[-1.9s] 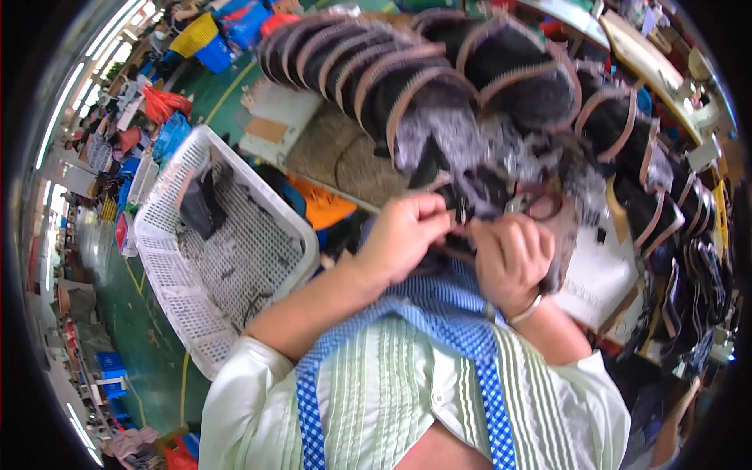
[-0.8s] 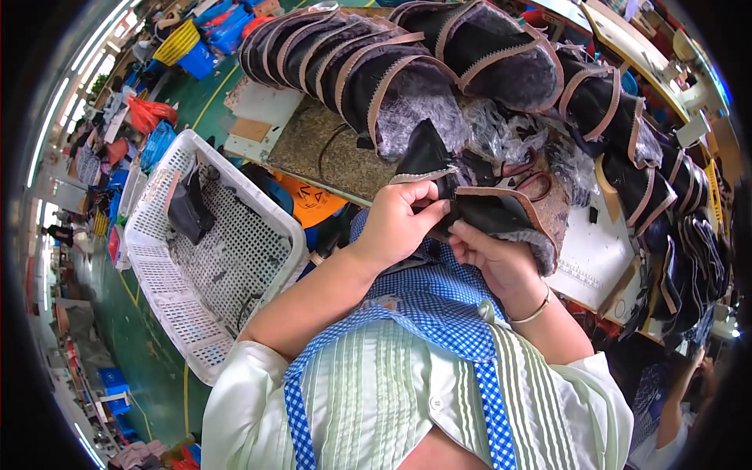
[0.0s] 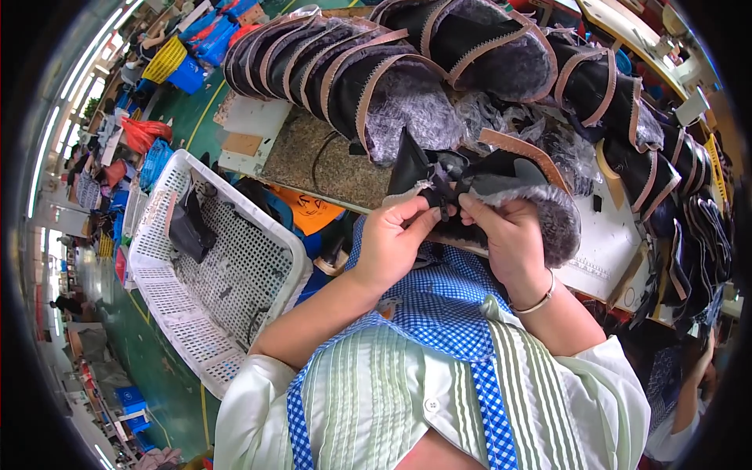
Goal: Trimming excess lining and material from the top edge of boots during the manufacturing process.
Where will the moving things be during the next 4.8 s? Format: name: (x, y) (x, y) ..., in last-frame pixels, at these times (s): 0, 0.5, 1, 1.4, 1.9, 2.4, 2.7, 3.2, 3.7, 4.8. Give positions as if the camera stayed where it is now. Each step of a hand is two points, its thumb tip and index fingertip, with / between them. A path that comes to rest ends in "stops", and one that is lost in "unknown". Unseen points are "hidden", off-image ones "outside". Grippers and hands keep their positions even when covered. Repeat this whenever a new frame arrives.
black fur-lined boot upper: (488, 188) (492, 193) (489, 193) (492, 195) (493, 196) (491, 194) (488, 194) (446, 195) (439, 215) (419, 240)
left hand: (442, 212)/(448, 209) (448, 223)/(457, 223) (448, 225)/(452, 224) (438, 212)/(444, 212) (449, 225)/(453, 220) (447, 225)/(452, 222) (445, 226)/(446, 228) (456, 246)/(454, 238) (436, 249)/(421, 252) (395, 303)/(398, 306)
right hand: (468, 200)/(463, 195) (466, 209)/(458, 198) (464, 211)/(461, 205) (473, 225)/(473, 215) (467, 215)/(465, 214) (466, 223)/(466, 222) (465, 226)/(464, 227) (474, 261)/(475, 246) (456, 213)/(456, 199) (447, 190)/(447, 189)

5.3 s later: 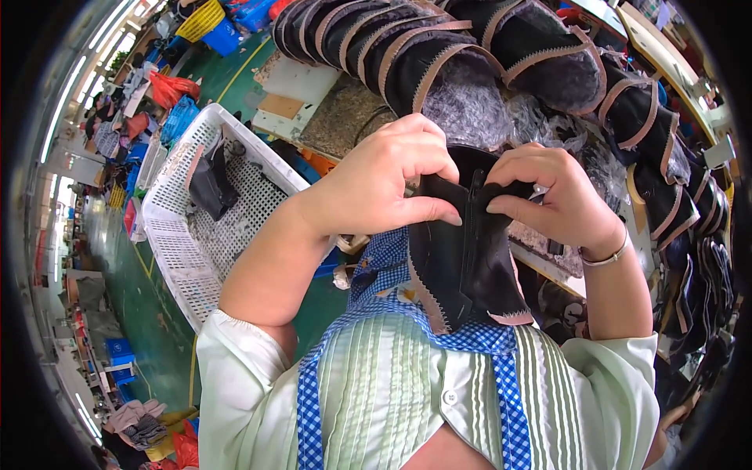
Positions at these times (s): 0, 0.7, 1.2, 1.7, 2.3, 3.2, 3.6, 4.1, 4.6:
black fur-lined boot upper: (468, 241) (481, 246) (483, 253) (497, 223) (512, 217) (484, 134) (511, 176) (447, 241) (468, 237)
red-handled scissors: (581, 183) (581, 183) (581, 183) (581, 183) (581, 183) (581, 183) (581, 183) (581, 183) (555, 197)
left hand: (447, 222)/(450, 185) (451, 217)/(448, 194) (461, 229)/(469, 206) (461, 189)/(474, 171) (481, 162)/(457, 152) (442, 79)/(418, 74) (443, 161)/(450, 166) (450, 186)/(446, 177) (470, 199)/(484, 179)
right hand: (492, 211)/(495, 189) (494, 196)/(497, 179) (508, 195)/(495, 163) (498, 154)/(484, 119) (469, 92)/(500, 71) (540, 52)/(566, 20) (554, 169)/(572, 135) (478, 219)/(497, 208) (569, 192)/(563, 175)

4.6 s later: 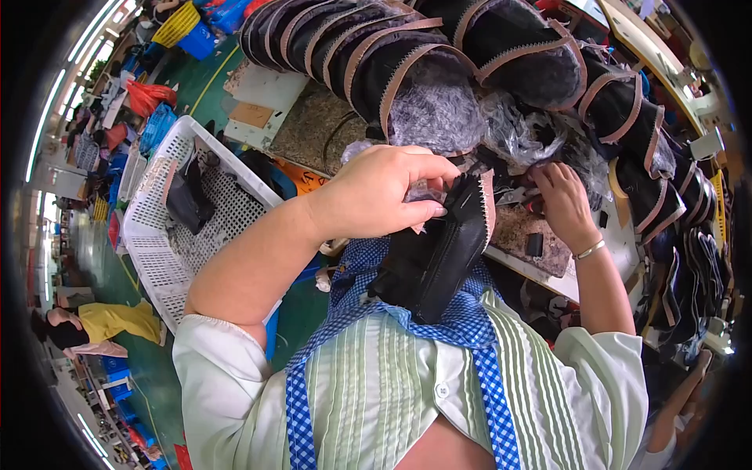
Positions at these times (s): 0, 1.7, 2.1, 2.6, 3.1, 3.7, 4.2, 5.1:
black fur-lined boot upper: (437, 249) (437, 270) (411, 253) (454, 223) (518, 170) (507, 135) (470, 98) hidden
black fur-lined boot upper: (188, 197) (188, 197) (188, 197) (188, 197) (191, 202) (265, 126) (273, 103) (273, 103)
red-handled scissors: (531, 197) (532, 231) (557, 197) hidden hidden hidden (574, 207) (574, 207)
long stack of nested boot uppers: (358, 56) (358, 56) (358, 56) (358, 56) (358, 56) (358, 56) (350, 40) (387, 63)
left hand: (437, 210)/(452, 188) (451, 205)/(474, 195) (451, 212)/(448, 162) (353, 158)/(348, 121) (197, 204)/(176, 190) (242, 137)/(241, 135) (242, 27)/(216, 42) (202, 10)/(227, 3)
right hand: (547, 190)/(539, 173) (536, 270)/(544, 220) (570, 221)/(574, 194) (536, 294)/(526, 204) (555, 160)/(557, 134) (533, 140)/(535, 118) (404, 100)/(424, 74) (373, 164)/(368, 148)

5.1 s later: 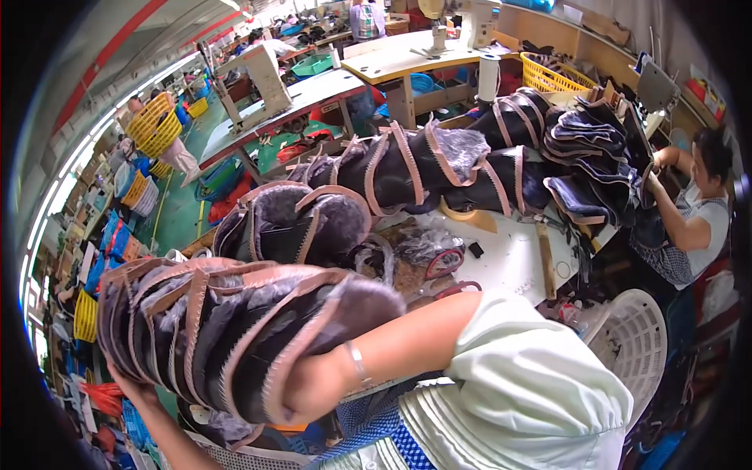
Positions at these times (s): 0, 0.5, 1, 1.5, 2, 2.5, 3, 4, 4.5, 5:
long stack of nested boot uppers: (241, 335) (475, 157) (464, 110) (473, 130) (491, 123) (487, 122) (477, 144) stops
short stack of nested boot uppers: (294, 226) (294, 226) (294, 226) (294, 226) (294, 226) (294, 226) (294, 226) (273, 224) (427, 38) (484, 95)
left hand: (110, 350)/(119, 333) (235, 217)/(245, 200) (390, 142)/(342, 193) (422, 169)/(387, 175) (448, 176)/(450, 119) (440, 164)/(445, 107) (357, 215)/(357, 179) (203, 252)/(200, 253) (262, 112)/(230, 76) (456, 98)/(443, 97)
right hand: (288, 415)/(278, 406) (511, 272)/(487, 252) (546, 106)/(537, 96) (548, 143)/(558, 130) (567, 286)/(578, 266) (604, 201)/(618, 168) (485, 198)/(499, 166) (245, 264)/(243, 248) (471, 16)/(452, 18) (519, 69)/(516, 77)

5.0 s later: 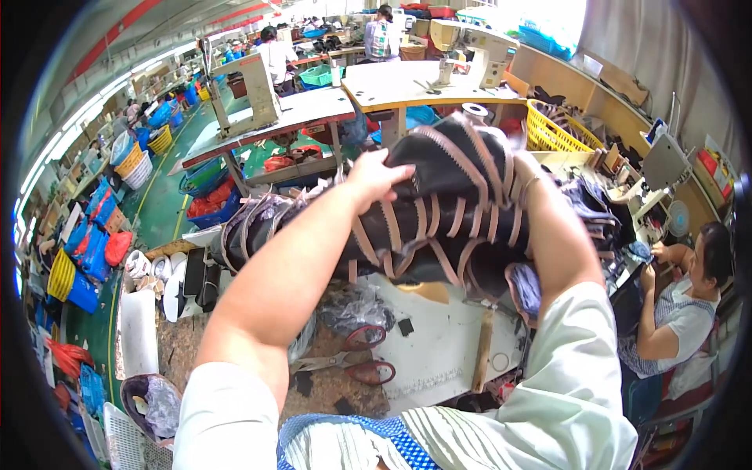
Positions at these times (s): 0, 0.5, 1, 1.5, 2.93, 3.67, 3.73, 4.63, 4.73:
black fur-lined boot upper: (153, 405) (153, 405) (153, 405) (153, 405) (171, 353) (146, 240) (142, 243) (172, 265) (172, 265)
short stack of nested boot uppers: (456, 162) (473, 153) hidden hidden hidden (455, 159) stops
white plastic basket: (135, 444) (135, 444) (135, 444) outside outside outside stops
left hand: (414, 167)/(405, 161) (424, 157)/(386, 131) (131, 318)/(108, 286) unknown
right hand: (512, 131)/(508, 139) (546, 106)/(528, 131) (165, 256)/(162, 264) (224, 241)/(223, 236) (169, 341)/(163, 330) (155, 247)/(160, 231) (151, 249)/(157, 234) (264, 300)/(257, 287) (287, 293)/(287, 282)

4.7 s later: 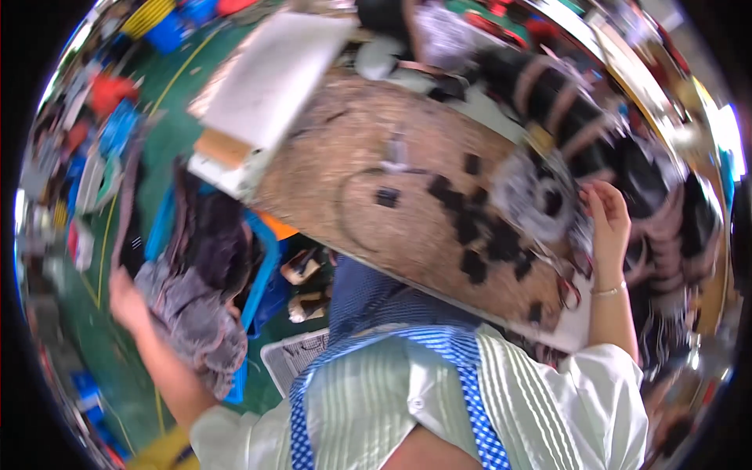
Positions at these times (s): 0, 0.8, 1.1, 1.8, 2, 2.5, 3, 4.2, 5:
unzipped black fur-lined boot upper: (129, 211) (452, 254) (432, 244) (442, 251) (447, 255) (447, 270) (426, 246) (446, 253) (452, 257)
left hand: (122, 273)/(120, 267) (400, 279)/(402, 244) (373, 188)/(337, 130) (419, 297)/(419, 285) (423, 290)/(419, 284) (409, 277)/(398, 287) (439, 291)/(433, 283) (444, 252)/(447, 243) (451, 272)/(452, 259)
right hand: (592, 194)/(593, 183) (562, 206)/(563, 193) (560, 195)/(563, 183) (481, 240)/(471, 226) (485, 253)/(472, 237) (467, 269)/(465, 249) (467, 256)/(462, 250) (459, 268)/(461, 247) (459, 267)/(458, 252)

